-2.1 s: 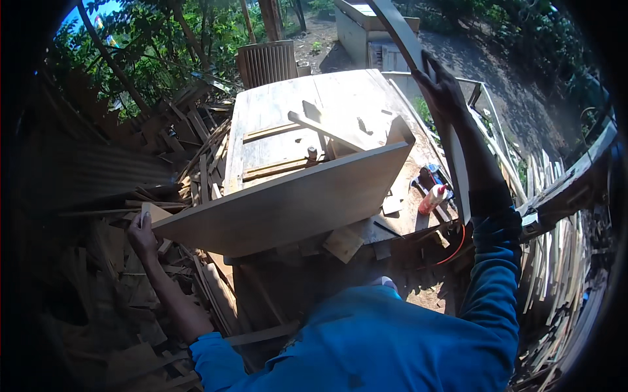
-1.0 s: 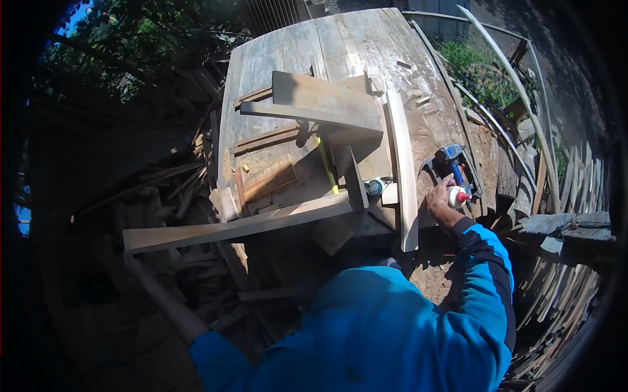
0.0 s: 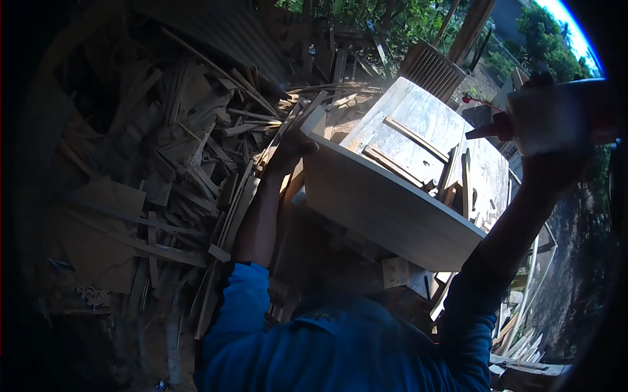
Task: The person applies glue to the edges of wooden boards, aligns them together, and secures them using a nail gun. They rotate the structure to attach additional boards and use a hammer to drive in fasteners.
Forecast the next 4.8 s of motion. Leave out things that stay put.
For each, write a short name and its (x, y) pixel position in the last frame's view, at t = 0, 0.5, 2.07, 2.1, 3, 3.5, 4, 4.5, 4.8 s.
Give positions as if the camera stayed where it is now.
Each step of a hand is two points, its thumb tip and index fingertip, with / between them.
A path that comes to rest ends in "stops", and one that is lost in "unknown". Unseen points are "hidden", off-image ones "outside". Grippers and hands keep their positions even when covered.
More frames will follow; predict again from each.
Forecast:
wide wooden panel with end pieces: (383, 211) (374, 202) (377, 200) (378, 201) (367, 199) stops
glue bottle with red label: (554, 118) (357, 53) (358, 52) (360, 53) (364, 61) (366, 58) (365, 57) (363, 56) (368, 59)
left hand: (316, 148)/(312, 129) (334, 153)/(330, 114) (337, 152)/(333, 112) (338, 152)/(333, 113) (334, 149)/(329, 116) stops
right hand: (560, 118)/(547, 92) (350, 60)/(359, 46) (350, 63)/(368, 44) (352, 63)/(370, 44) (356, 75)/(366, 59) (360, 65)/(369, 54) (358, 64)/(367, 55) (366, 63)/(373, 55) (366, 65)/(373, 59)

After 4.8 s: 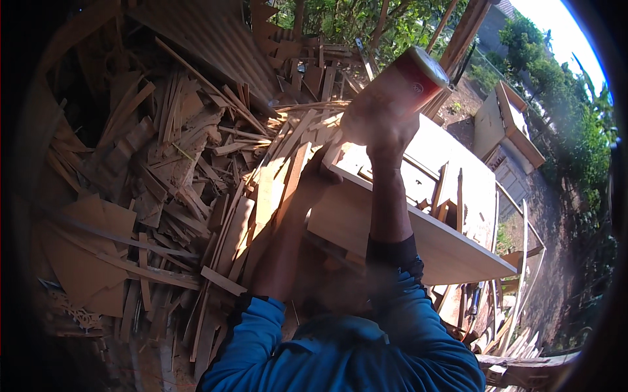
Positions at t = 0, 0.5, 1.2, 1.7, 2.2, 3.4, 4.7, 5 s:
wide wooden panel with end pieces: (373, 223) (375, 223) (373, 224) (373, 223) (375, 224) (387, 226) (391, 229) (391, 228)
glue bottle with red label: (394, 96) (399, 104) (396, 118) (399, 112) (380, 108) (420, 127) hidden (484, 196)
left hand: (339, 177)/(336, 142) (349, 176)/(335, 138) (346, 176)/(331, 141) (344, 177)/(330, 140) (342, 184)/(335, 141) (339, 177)/(327, 141) (330, 168)/(322, 136) (336, 175)/(325, 139)
right hand: (384, 97)/(390, 91) (381, 109)/(391, 99) (377, 119)/(383, 104) (376, 114)/(379, 107) (356, 117)/(367, 101) (395, 138)/(410, 118) unknown

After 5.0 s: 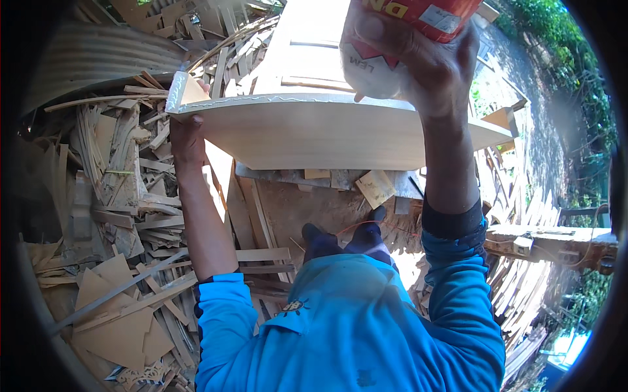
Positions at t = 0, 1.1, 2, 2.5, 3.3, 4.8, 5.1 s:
wide wooden panel with end pieces: (319, 132) (358, 141) (389, 145) (400, 142) (417, 146) (442, 149) (443, 149)
glue bottle with red label: (402, 34) (446, 30) (506, 64) (524, 80) (541, 96) (552, 102) (549, 98)
left hand: (211, 113)/(193, 80) (306, 114)/(313, 51) (384, 122)/(389, 91) (389, 119)/(387, 105) (416, 129)/(415, 112) (423, 126)/(423, 114) (426, 125)/(424, 113)
right hand: (378, 15)/outside (407, 46)/(425, 20) (487, 69)/(498, 44) (509, 84)/(519, 64) (524, 101)/(538, 79) (535, 114)/(557, 89) (532, 113)/(551, 86)

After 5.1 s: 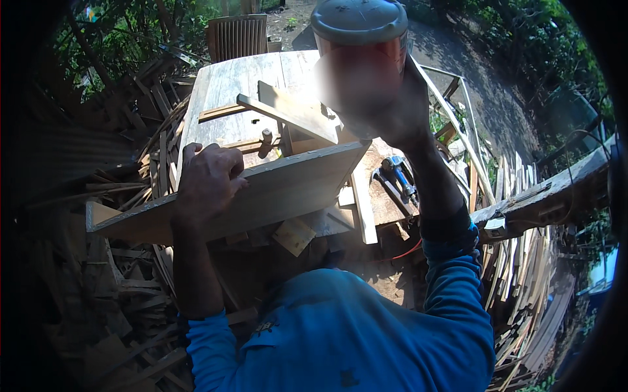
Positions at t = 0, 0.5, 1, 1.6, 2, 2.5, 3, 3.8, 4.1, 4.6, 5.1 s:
wide wooden panel with end pieces: (275, 194) (275, 192) (271, 190) (269, 190) (276, 187) (270, 186) (267, 185) (274, 180) (281, 178) (278, 178) (278, 183)
long narrow wooden board: (362, 196) (362, 196) (362, 196) (362, 196) (362, 196) (362, 196) (362, 196) (362, 196) (362, 196) (362, 196) (362, 165)
glue bottle with red label: (360, 64) (335, 49) (333, 50) (329, 43) (319, 41) (312, 51) (311, 49) (406, 72) (398, 177) (394, 198) (393, 198)
left hand: (246, 180)/(233, 172) (247, 178)/(234, 171) (247, 178)/(233, 171) (244, 179)/(232, 172) (245, 178)/(233, 170) (246, 176)/(232, 170) (246, 171)/(233, 165) (241, 175)/(227, 167) (233, 180)/(227, 165) (215, 193)/(214, 155) (201, 185)/(201, 168)
right hand: (334, 102)/(364, 47) (321, 93)/(347, 41) (315, 89)/(343, 36) (313, 85)/(334, 32) (311, 80)/(333, 33) (311, 94)/(328, 42) (310, 94)/(325, 49) (405, 52)/(397, 50) (401, 167)/(392, 172) (400, 198)/(391, 198) (357, 232)/(370, 218)

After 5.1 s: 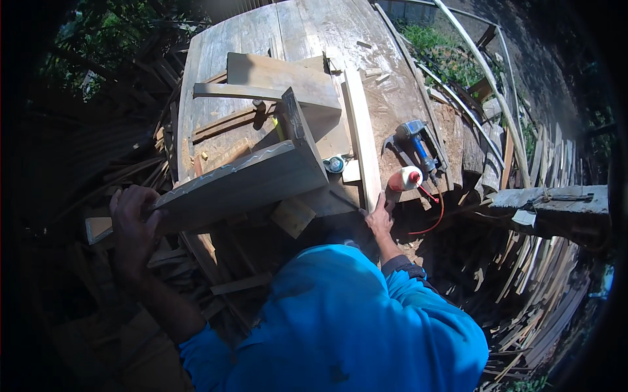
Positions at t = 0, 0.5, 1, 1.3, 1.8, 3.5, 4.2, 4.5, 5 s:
wide wooden panel with end pieces: (240, 191) (240, 196) (233, 196) (208, 210) (193, 211) (205, 225) (259, 215) (275, 205) (278, 202)
long narrow wooden board: (363, 142) (378, 148) (351, 98) (181, 16) (120, 121) (203, 162) (174, 187) (178, 178) (182, 174)
left hand: (158, 215)/(152, 200) (147, 229)/(140, 216) (138, 238)/(128, 224) (125, 239)/(116, 232) (83, 251)/(86, 223) (121, 204)/(95, 159) (284, 168)/(258, 109) (284, 170)/(262, 105) (272, 177)/(257, 109)
right hand: (367, 208)/(383, 192) (368, 225)/(378, 197) (388, 226)/(399, 182) (417, 204)/(434, 138) (341, 75)/(272, 47) (334, 159)/(294, 123) (318, 155)/(286, 128) (321, 153)/(291, 128) (315, 164)/(305, 112)

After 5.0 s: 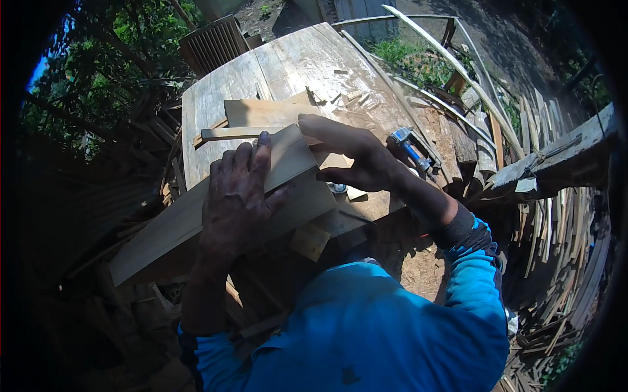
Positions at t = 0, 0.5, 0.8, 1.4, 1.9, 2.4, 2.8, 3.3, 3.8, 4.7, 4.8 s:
wide wooden panel with end pieces: (294, 211) (191, 250) (205, 243) (202, 248) (291, 214) (306, 193) (293, 206) (306, 185) (316, 160) (238, 215) (237, 216)
long narrow wooden board: (206, 204) (196, 207) (180, 206) (185, 202) (204, 215) (216, 203) (221, 194) (222, 190) (221, 193) (209, 197) (206, 201)
blue pneumatic nail gun: (413, 153) (413, 153) (413, 153) (413, 153) (413, 153) (413, 153) (413, 153) (413, 153) (408, 148) (425, 128) (439, 115)
left hand: (286, 191)/(265, 137) (301, 184)/(272, 133) (325, 156)/(287, 129) (320, 163)/(293, 134) (289, 192)/(266, 140) (283, 212)/(259, 152) (288, 213)/(261, 151) (285, 206)/(264, 144) (313, 210)/(271, 160) (313, 154)/(277, 144) (313, 155)/(277, 146)
right hand: (319, 173)/(303, 131) (318, 168)/(315, 134) (346, 125)/(335, 111) (348, 141)/(339, 114) (329, 174)/(320, 153) (360, 150)/(352, 119) (311, 205)/(297, 146) (339, 161)/(319, 116) (413, 169)/(422, 163) (427, 139)/(428, 127) (439, 130)/(440, 120)

